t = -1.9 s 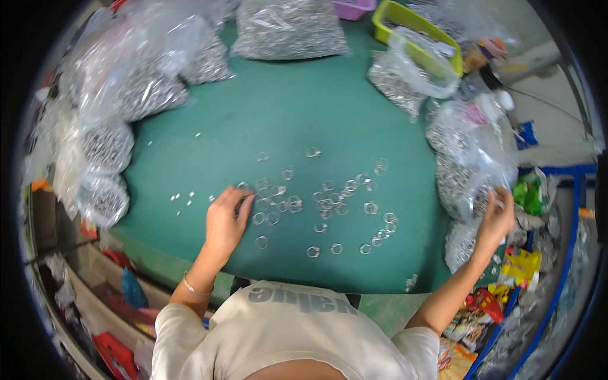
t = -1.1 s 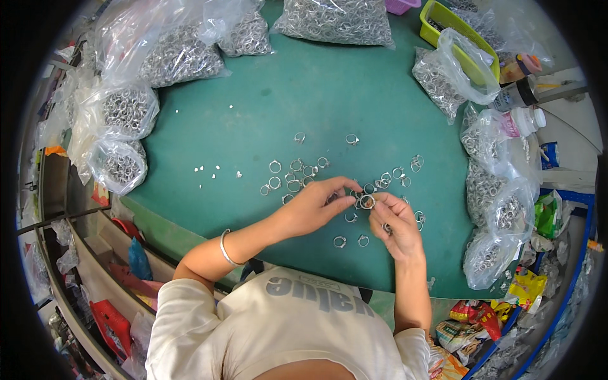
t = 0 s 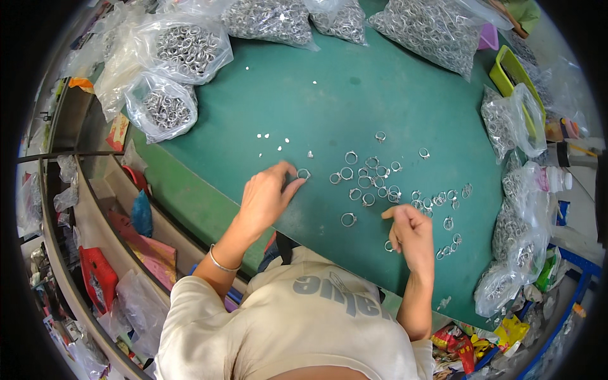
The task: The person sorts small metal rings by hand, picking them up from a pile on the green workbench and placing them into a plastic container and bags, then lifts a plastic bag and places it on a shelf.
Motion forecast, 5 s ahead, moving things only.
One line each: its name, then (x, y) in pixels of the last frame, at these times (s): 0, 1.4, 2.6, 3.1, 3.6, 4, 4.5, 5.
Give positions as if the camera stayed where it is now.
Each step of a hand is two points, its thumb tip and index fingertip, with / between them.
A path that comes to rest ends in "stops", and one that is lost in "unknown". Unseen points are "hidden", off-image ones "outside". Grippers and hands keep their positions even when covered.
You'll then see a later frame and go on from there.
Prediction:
small clear bag of rings: (339, 19) (339, 19) (339, 19) (339, 19) (339, 19) (340, 15) (324, 14) (356, 17)
bunch of silver rings: hidden (216, 137) hidden (291, 66) hidden hidden hidden hidden
bunch of silver rings: hidden (399, 251) (202, 38) hidden hidden hidden hidden hidden
left hand: (296, 177)/(291, 170) (210, 125)/(213, 103) (229, 188)/(232, 181) (293, 34)/(312, 32) outside (324, 5)/(330, 8) (334, 5)/(340, 3) (342, 19)/(359, 9)
right hand: (395, 210)/(387, 215) (414, 234)/(406, 235) (191, 19)/(194, 29) (346, 153)/(340, 138) (402, 220)/(403, 204) (398, 208)/(399, 189) (341, 26)/(338, 12) (413, 79)/(411, 57)

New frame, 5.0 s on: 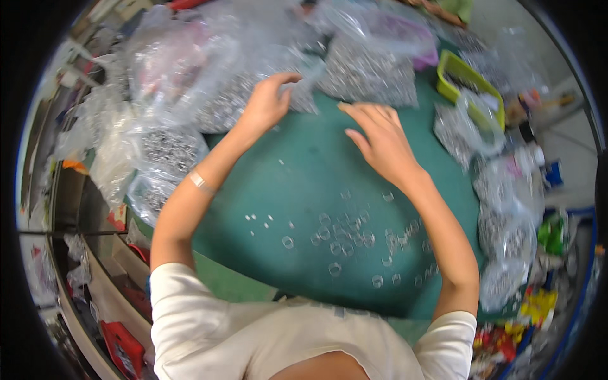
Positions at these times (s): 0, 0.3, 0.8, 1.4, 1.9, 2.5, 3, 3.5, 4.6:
left hand: (286, 97)/(298, 81) (335, 246)/(349, 228) (360, 260)/(371, 249) (394, 270)/(405, 256) (393, 245)/(400, 246) (394, 239)/(402, 228) (377, 195)/(379, 184) (333, 244)/(337, 231) (281, 257)/(287, 259)
right hand: (356, 136)/(349, 116) (410, 259)/(411, 247) (421, 256)/(422, 251) (439, 271)/(437, 258) (424, 268)/(428, 256) (439, 256)/(442, 247) (434, 252)/(438, 242) (380, 254)/(382, 239) (367, 233)/(365, 224)

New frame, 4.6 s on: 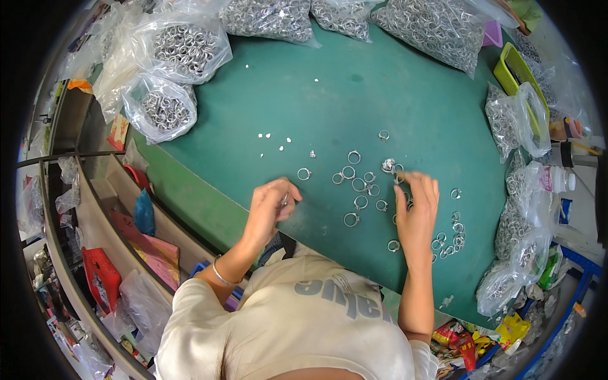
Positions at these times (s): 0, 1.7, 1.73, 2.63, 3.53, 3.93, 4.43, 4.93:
bunch of silver rings: (284, 200) (340, 164) (341, 165) (297, 195) (312, 183) (320, 177) (324, 192) (328, 206)
bunch of silver rings: (389, 166) (433, 208) (434, 209) (364, 151) hidden hidden hidden hidden
left hand: (292, 192)/(298, 196) (352, 171)/(353, 171) (351, 169)/(353, 171) (307, 170)/(315, 178) (293, 180)/(301, 173) (310, 145)/(344, 149) (360, 151)/(356, 142) (336, 211)/(340, 213)
right hand: (396, 189)/(399, 177) (426, 209)/(428, 193) (428, 211)/(430, 193) (357, 159)/(357, 136) (336, 12)/outside (421, 234)/(433, 220) (439, 246)/(446, 237) (397, 264)/(410, 251)

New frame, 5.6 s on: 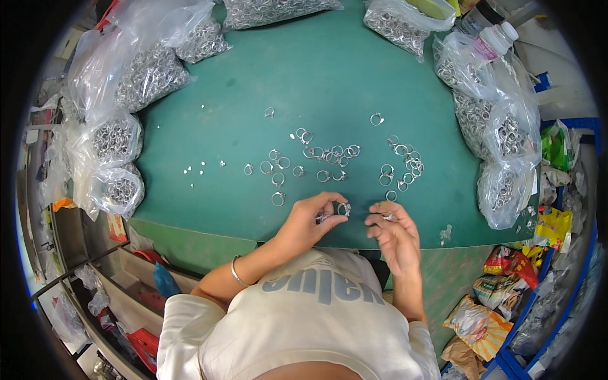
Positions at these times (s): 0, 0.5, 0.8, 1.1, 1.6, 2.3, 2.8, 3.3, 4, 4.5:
bunch of silver rings: (321, 218) (321, 206) (325, 208) (328, 209) (334, 212) (343, 224) (363, 213) (383, 202) (458, 62) hidden
left hand: (341, 218)/(343, 201) (345, 209)/(354, 187) (331, 192)/(344, 186) (333, 186)/(345, 182) (340, 189)/(359, 195) (356, 206)/(367, 215) (391, 192)/(396, 178) (406, 212)/(403, 205) (459, 68)/(458, 59) (401, 137)/(407, 126)
right hand: (385, 217)/(378, 205) (386, 183)/(376, 173) (459, 18)/(449, 19) (460, 16)/(461, 19) (404, 207)/(382, 176) (410, 203)/(420, 188) (427, 196)/(426, 189) (413, 207)/(412, 198) (408, 192)/(412, 184) (440, 189)/(436, 186)

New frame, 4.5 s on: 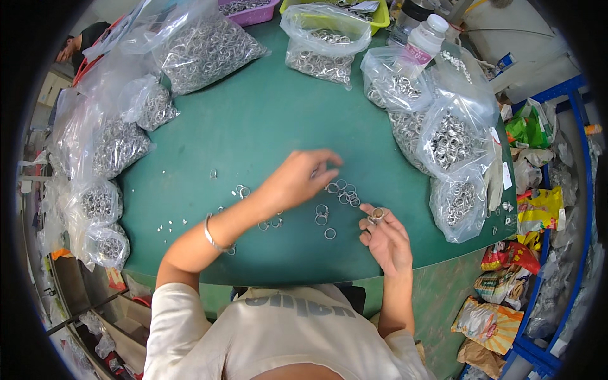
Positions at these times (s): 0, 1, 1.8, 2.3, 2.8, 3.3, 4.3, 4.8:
bunch of silver rings: hidden (291, 255) (286, 252) (283, 249) hidden hidden (219, 261) (239, 279)
left hand: (331, 175)/(336, 162) (310, 256)/(316, 256) (301, 251)/(303, 242) (298, 245)/(301, 236) (284, 247)/(287, 237) (231, 240)/(234, 231) (235, 254)/(233, 241) (255, 269)/(258, 260)
right hand: (383, 216)/(379, 214) (330, 237)/(338, 223) (325, 253)/(327, 247) (332, 249)/(335, 241) (281, 208)/(280, 213) (138, 78)/(146, 72) (242, 240)/(232, 251) (265, 257)/(254, 264)

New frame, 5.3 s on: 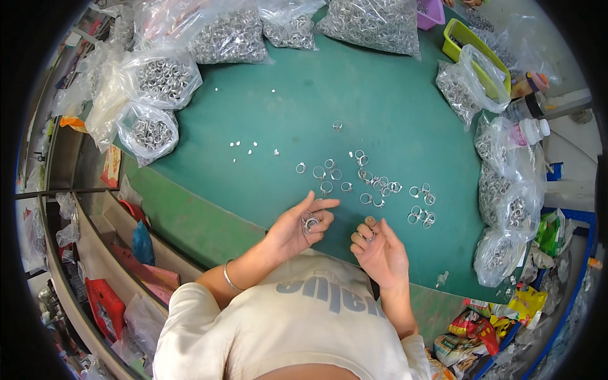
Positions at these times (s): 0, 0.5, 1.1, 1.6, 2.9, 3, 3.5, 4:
bunch of silver rings: (310, 223) (321, 230) (312, 208) (315, 195) (348, 216) (347, 215) (360, 206) (361, 206)
few silver rings: hidden hidden hidden (443, 71) (386, 206) (404, 206) (463, 219) (419, 213)
left hand: (312, 193)/(337, 201) (323, 206)/(340, 213) (314, 189)/(330, 191) (315, 174)/(335, 178) (342, 185)/(371, 190) (345, 186)/(374, 191) (357, 190)/(379, 182) (350, 175)/(383, 182)
right hand: (384, 219)/(372, 223) (379, 211)/(384, 205) (484, 39)/(483, 41) (461, 56)/(445, 49) (396, 205)/(387, 181) (414, 203)/(408, 184) (472, 221)/(473, 200) (434, 210)/(429, 191)

